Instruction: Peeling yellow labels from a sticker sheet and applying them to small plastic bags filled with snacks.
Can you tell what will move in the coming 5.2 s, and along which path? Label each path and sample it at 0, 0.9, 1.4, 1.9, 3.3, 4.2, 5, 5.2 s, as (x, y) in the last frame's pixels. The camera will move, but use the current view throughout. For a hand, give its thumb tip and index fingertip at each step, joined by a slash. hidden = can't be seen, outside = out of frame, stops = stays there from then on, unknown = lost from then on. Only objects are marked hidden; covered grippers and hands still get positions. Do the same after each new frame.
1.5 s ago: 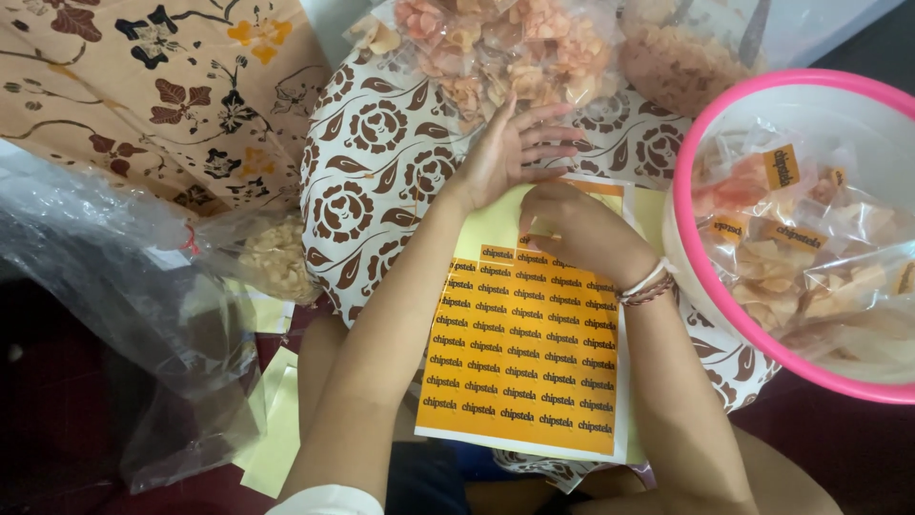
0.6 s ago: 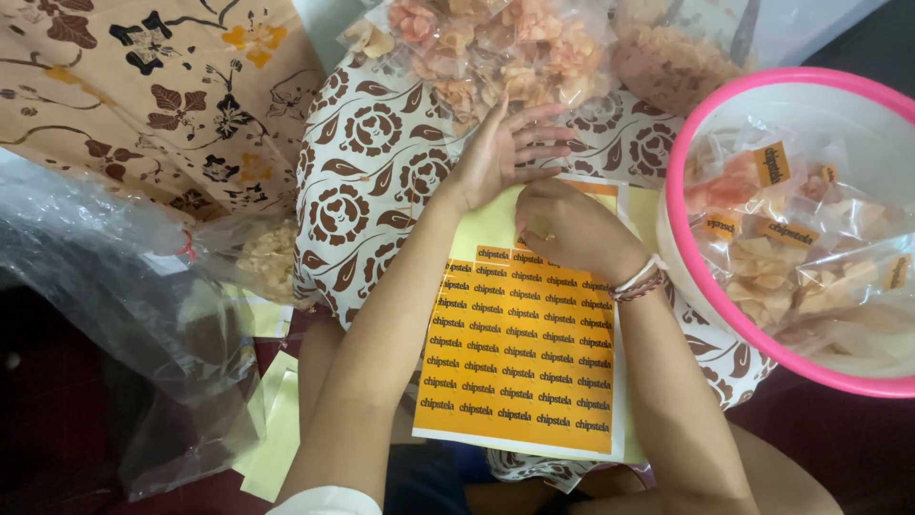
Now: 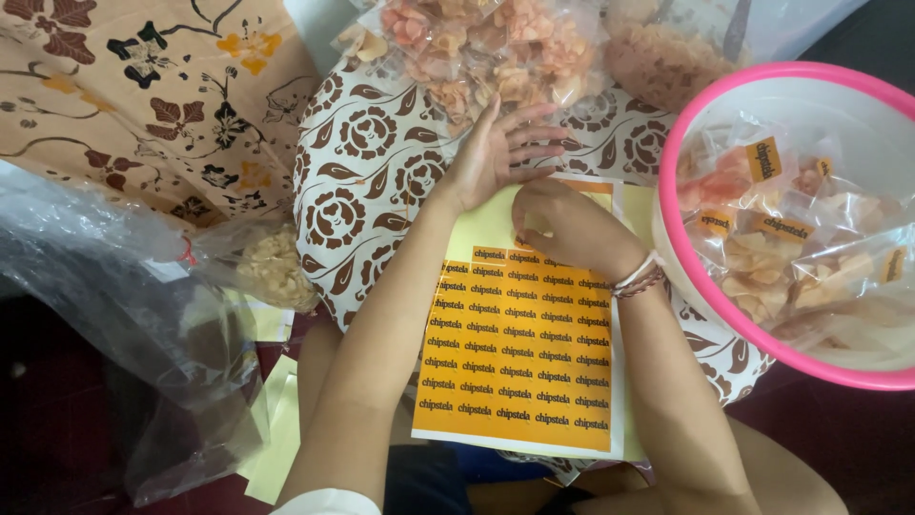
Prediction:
yellow chipstela label: (526, 242) (544, 215) (541, 209) (524, 198) (549, 161) (540, 154) (547, 146) (548, 148)
left hand: (499, 96)/(559, 109) (499, 97)/(559, 108) (503, 94)/(558, 108) (503, 95)/(556, 110) (552, 160)/(550, 116) (546, 146)/(542, 103) (550, 165)/(544, 94) (550, 166)/(546, 92)
right hand: (522, 231)/(521, 235) (535, 216)/(531, 217) (536, 213)/(532, 202) (538, 198)/(529, 181) (566, 155)/(571, 119) (570, 157)/(572, 122) (555, 164)/(554, 158) (558, 165)/(556, 162)

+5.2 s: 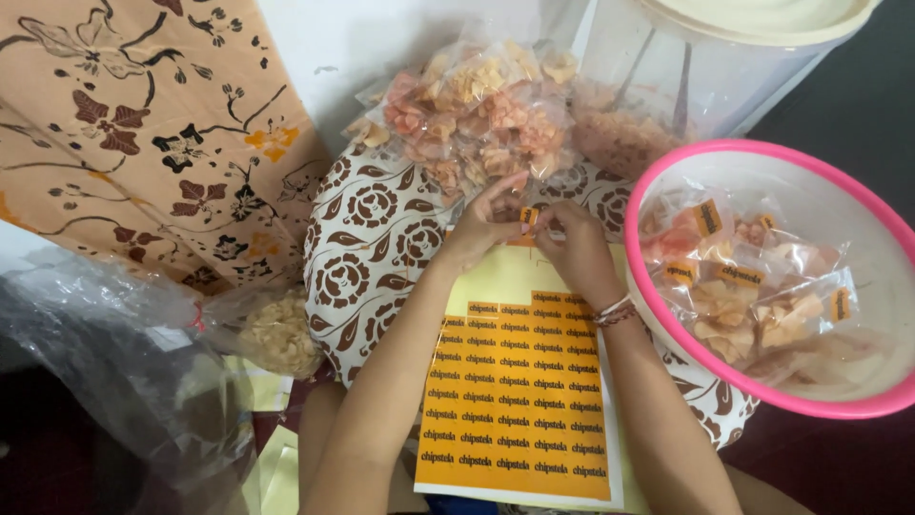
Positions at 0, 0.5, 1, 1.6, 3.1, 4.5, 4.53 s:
yellow chipstela label: (529, 216) (531, 222) (496, 190) (495, 189) (519, 211) stops
left hand: (532, 231)/(524, 171) (531, 241)/(526, 181) (490, 189)/(481, 151) (491, 188)/(481, 152) (525, 222)/(516, 169) (525, 229)/(524, 180) (525, 229)/(524, 180)
right hand: (539, 230)/(537, 228) (559, 218)/(559, 218) (542, 239)/(536, 211) (513, 261)/(500, 229) (532, 220)/(537, 210) (555, 208)/(555, 206) (556, 207)/(556, 205)

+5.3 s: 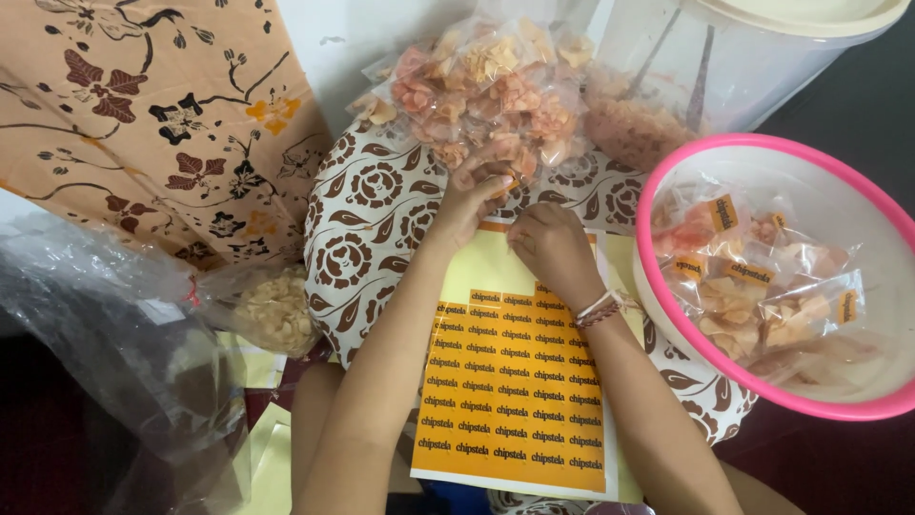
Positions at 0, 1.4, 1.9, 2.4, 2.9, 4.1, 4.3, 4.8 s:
right hand: (514, 240)/(512, 237) (523, 240)/(516, 236) (527, 226)/(522, 221) (515, 242)/(512, 238) (513, 241)/(512, 237) (508, 241)/(508, 236) (509, 249)/(510, 233) (521, 245)/(506, 223)

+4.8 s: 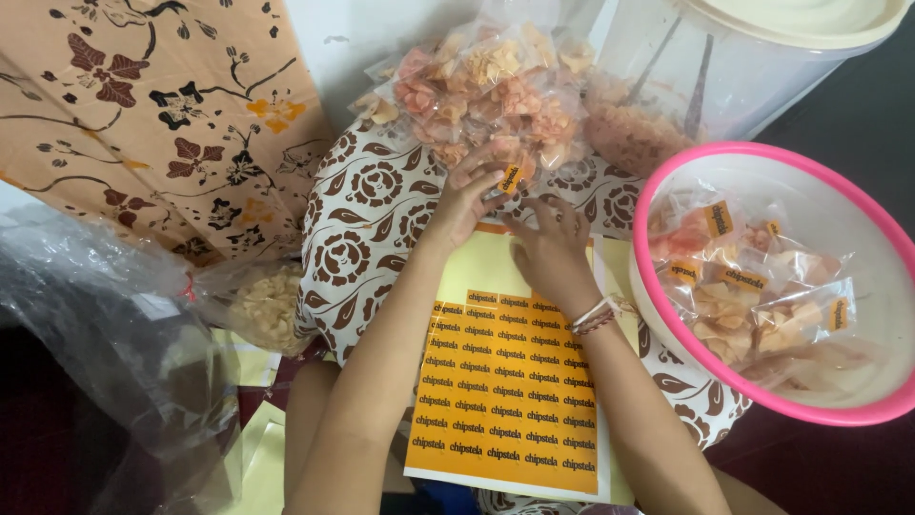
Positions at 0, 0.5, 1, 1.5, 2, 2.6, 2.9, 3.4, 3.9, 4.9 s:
yellow chipstela label: (510, 177) (509, 179) (494, 167) (498, 171) (498, 171) (500, 172) (500, 172) (500, 175) (518, 186) (526, 211)
left hand: (506, 175)/(500, 142) (503, 173)/(500, 146) (484, 157)/(483, 138) (487, 160)/(486, 140) (488, 161)/(486, 140) (490, 164)/(490, 139) (490, 165)/(490, 140) (491, 166)/(491, 142) (516, 186)/(506, 152) (534, 212)/(530, 163)
right hand: (520, 246)/(505, 224) (525, 251)/(514, 243) (510, 245)/(503, 226) (516, 252)/(507, 235) (521, 261)/(511, 248) (509, 249)/(506, 243) (508, 248)/(506, 236) (509, 247)/(511, 234) (535, 220)/(539, 219) (540, 207)/(542, 204)

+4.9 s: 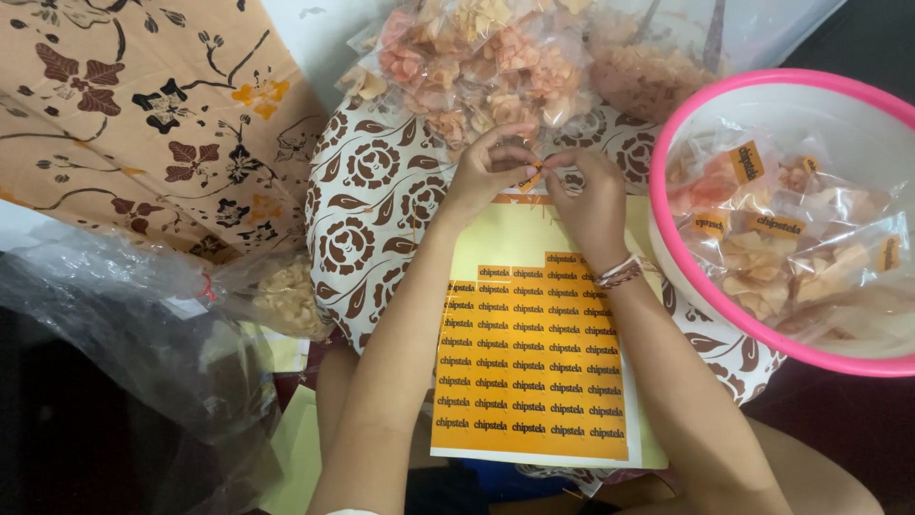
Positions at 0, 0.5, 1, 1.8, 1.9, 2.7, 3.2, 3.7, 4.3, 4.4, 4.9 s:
yellow chipstela label: (532, 176) (532, 173) (533, 176) (528, 143) (528, 142) (533, 140) (529, 134) (531, 133) (539, 141) (540, 144) (553, 167)
left hand: (540, 176)/(531, 123) (542, 176)/(529, 116) (543, 175)/(533, 117) (527, 160)/(500, 98) (529, 158)/(501, 96) (532, 158)/(502, 93) (526, 155)/(494, 89) (521, 154)/(496, 89) (528, 159)/(506, 90) (530, 159)/(509, 89) (531, 177)/(538, 111)
right hand: (547, 169)/(548, 166) (547, 170)/(549, 163) (543, 173)/(547, 166) (548, 173)/(540, 161) (550, 173)/(543, 158) (547, 178)/(540, 155) (553, 175)/(542, 154) (553, 176)/(540, 150) (559, 172)/(547, 152) (559, 171)/(549, 151) (568, 169)/(582, 129)

